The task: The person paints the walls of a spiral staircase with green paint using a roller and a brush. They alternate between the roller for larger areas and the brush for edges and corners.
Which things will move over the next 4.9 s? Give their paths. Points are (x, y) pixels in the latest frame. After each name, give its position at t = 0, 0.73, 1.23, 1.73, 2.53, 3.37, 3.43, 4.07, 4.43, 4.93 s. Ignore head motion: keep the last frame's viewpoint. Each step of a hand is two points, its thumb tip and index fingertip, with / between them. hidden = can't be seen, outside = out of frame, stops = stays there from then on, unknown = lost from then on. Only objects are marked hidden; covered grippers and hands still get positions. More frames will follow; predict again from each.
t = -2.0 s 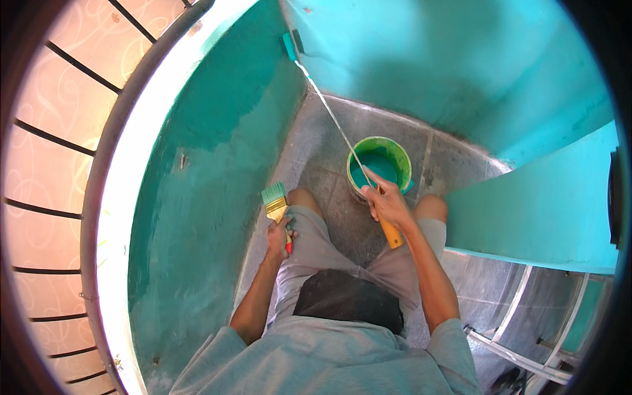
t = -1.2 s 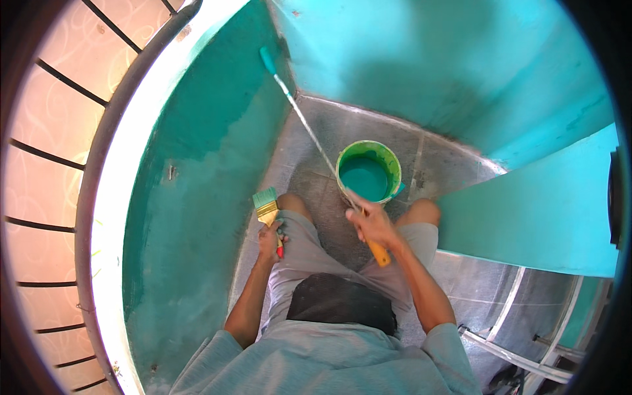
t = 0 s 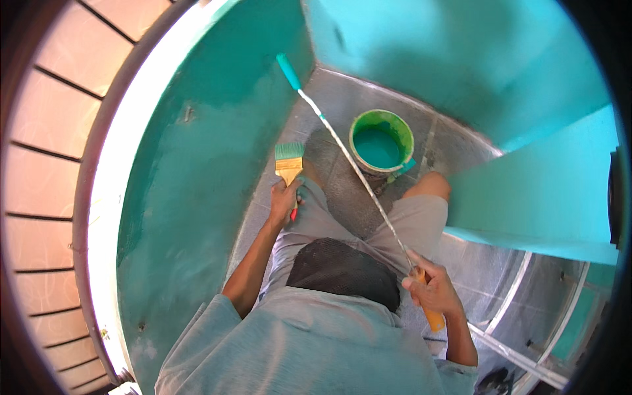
long paint roller with orange handle: (363, 183) (410, 175) (382, 175) (350, 149) (343, 111) (339, 138) (336, 146) (334, 155) (329, 187) (317, 221)
paintbrush with yellow handle: (289, 172) (359, 122) stops
left hand: (300, 180)/(300, 182) (364, 132)/(354, 126) (360, 138)/(348, 134) (347, 131)/(353, 139) (343, 108)/(345, 117) (339, 127)/(342, 137) (341, 152)/(343, 164) (340, 164)/(343, 171) (349, 199)/(354, 206) (327, 221)/(344, 227)
right hand: (405, 283)/(407, 252) (415, 283)/(426, 255) (397, 269)/(404, 241) (361, 202)/(367, 174) (368, 178)/(374, 159) (383, 220)/(384, 192) (391, 242)/(389, 214) (393, 251)/(392, 218) (419, 279)/(417, 250) (470, 273)/(463, 246)

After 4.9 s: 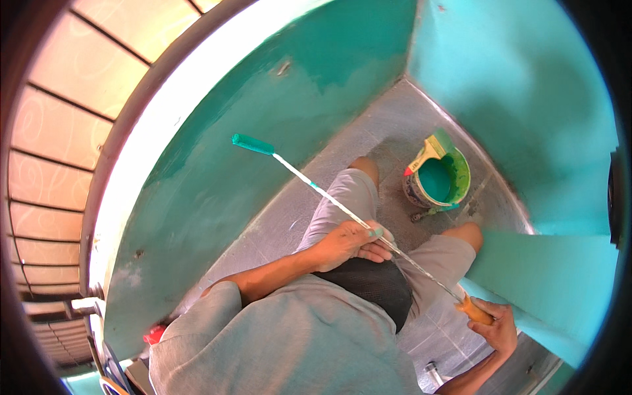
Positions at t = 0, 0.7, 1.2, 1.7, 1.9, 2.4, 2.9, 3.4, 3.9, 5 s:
long paint roller with orange handle: (363, 224) (310, 225) (252, 221) (291, 160) (245, 196) (340, 120) (255, 196) (342, 135) (400, 99) (269, 205)
left hand: (377, 229)/(388, 240) (345, 243)/(364, 237) (253, 222)/(267, 209) (307, 165)/(322, 164) (237, 195)/(251, 196) (373, 128)/(387, 130) (256, 197)/(270, 195) (370, 139)/(379, 141) (432, 106)/(438, 117) (275, 206)/(285, 204)
right hand: (471, 327)/(475, 300) (466, 278)/(477, 252) (428, 194)/(438, 161) (501, 164)/(505, 135) (413, 167)/(417, 134) (542, 163)/(546, 137) (411, 175)/(418, 148) (516, 165)/(521, 143) (541, 165)/(545, 146) (400, 194)/(405, 170)

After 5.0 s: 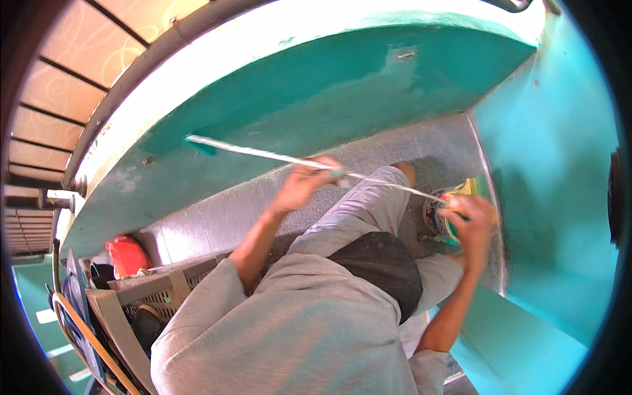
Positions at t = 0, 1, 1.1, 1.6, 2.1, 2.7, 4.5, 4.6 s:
long paint roller with orange handle: (326, 168) (367, 164) (325, 168) (455, 159) (443, 179) (483, 193) (452, 193) (453, 193)
left hand: (335, 173)/(343, 176) (385, 174)/(393, 176) (323, 170)/(333, 172) (472, 174)/(475, 181) (453, 184)/(455, 193) (488, 198)/(484, 207) (446, 149)/(447, 154) (446, 150)/(446, 155)
right hand: (443, 216)/(456, 199) (476, 230)/(487, 214) (438, 214)/(453, 196) (522, 255)/(533, 246) (502, 268)/(514, 259) (494, 316)/(509, 309) (419, 287)/(441, 271) (420, 286)/(442, 269)

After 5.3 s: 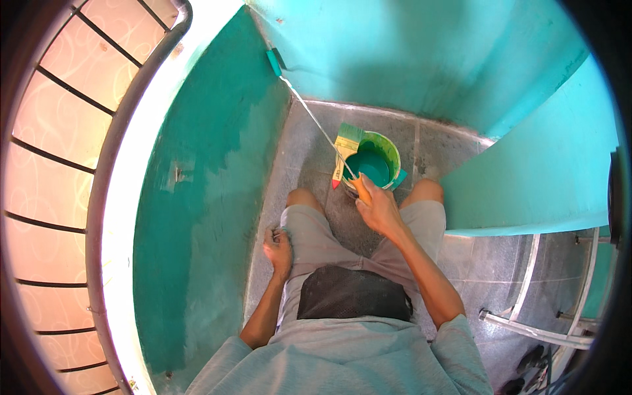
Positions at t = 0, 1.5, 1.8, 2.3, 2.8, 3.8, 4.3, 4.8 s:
long paint roller with orange handle: (323, 132) (284, 187) (279, 197) (287, 204) (288, 202) (294, 200) (308, 203) (316, 204)
paintbrush with yellow handle: (345, 149) (350, 146) (382, 156) (370, 169) (373, 153) (380, 161) (302, 58) (278, 67)
left hand: (283, 233)/(278, 225) (280, 241)/(283, 226) (279, 244)/(280, 228) (280, 251)/(282, 233) (283, 250)/(285, 234) (286, 251)/(290, 234) (287, 261)/(294, 246) (294, 269)/(297, 256)
right hand: (361, 201)/(366, 174) (346, 164)/(354, 168) (393, 169)/(393, 169) (382, 163)/(386, 164) (386, 160)/(385, 158) (396, 178)/(398, 170) (316, 78)/(316, 64) (295, 80)/(287, 65)

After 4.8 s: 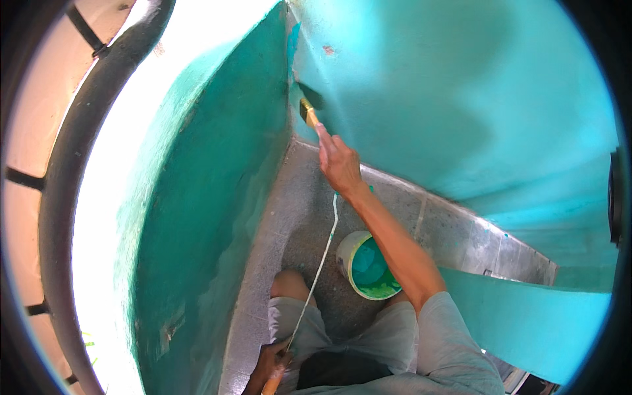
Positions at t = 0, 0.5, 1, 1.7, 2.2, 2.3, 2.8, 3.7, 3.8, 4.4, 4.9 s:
long paint roller with orange handle: (314, 284) (315, 289) (322, 296) (318, 291) (318, 288) (318, 290) stops
paintbrush with yellow handle: (310, 116) (319, 80) (304, 133) (302, 132) (309, 130) (312, 144) (303, 134) (306, 135) (303, 115) (307, 107) (316, 83)
right hand: (326, 140)/(324, 117) (329, 115)/(330, 90) (316, 158)/(311, 141) (319, 156)/(315, 144) (326, 156)/(324, 146) (327, 164)/(325, 156) (314, 151)/(314, 151) (320, 148)/(321, 147) (318, 133)/(318, 130) (320, 121)/(321, 120) (325, 120)/(329, 98)

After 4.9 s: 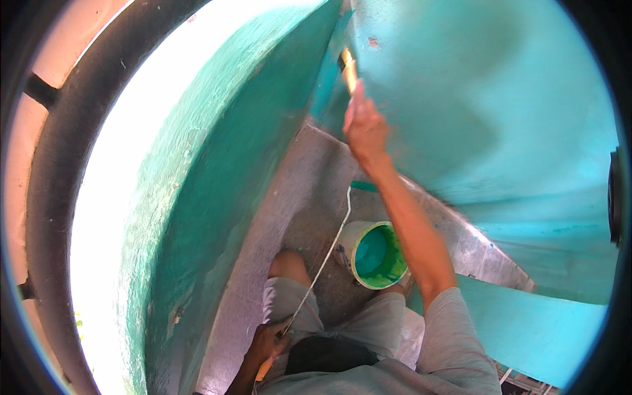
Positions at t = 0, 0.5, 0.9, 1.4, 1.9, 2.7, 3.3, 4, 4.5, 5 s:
paintbrush with yellow handle: (350, 71) (383, 30) (361, 63) (369, 23) (340, 60) (352, 77) (374, 67) (366, 82) (374, 56) (420, 7)
left hand: (291, 336)/(290, 319) (291, 335)/(292, 318) (291, 335)/(290, 318) (291, 335)/(290, 318) (291, 336)/(291, 318) (293, 336)/(292, 318) (294, 335)/(294, 318) (300, 335)/(299, 317) stops
right hand: (352, 108)/(360, 88) (384, 71)/(392, 52) (377, 88)/(383, 70) (369, 65)/(381, 43) (348, 96)/(354, 77) (367, 100)/(369, 81) (391, 92)/(395, 75) (383, 100)/(385, 96) (392, 77)/(395, 73) (438, 45)/(438, 31)

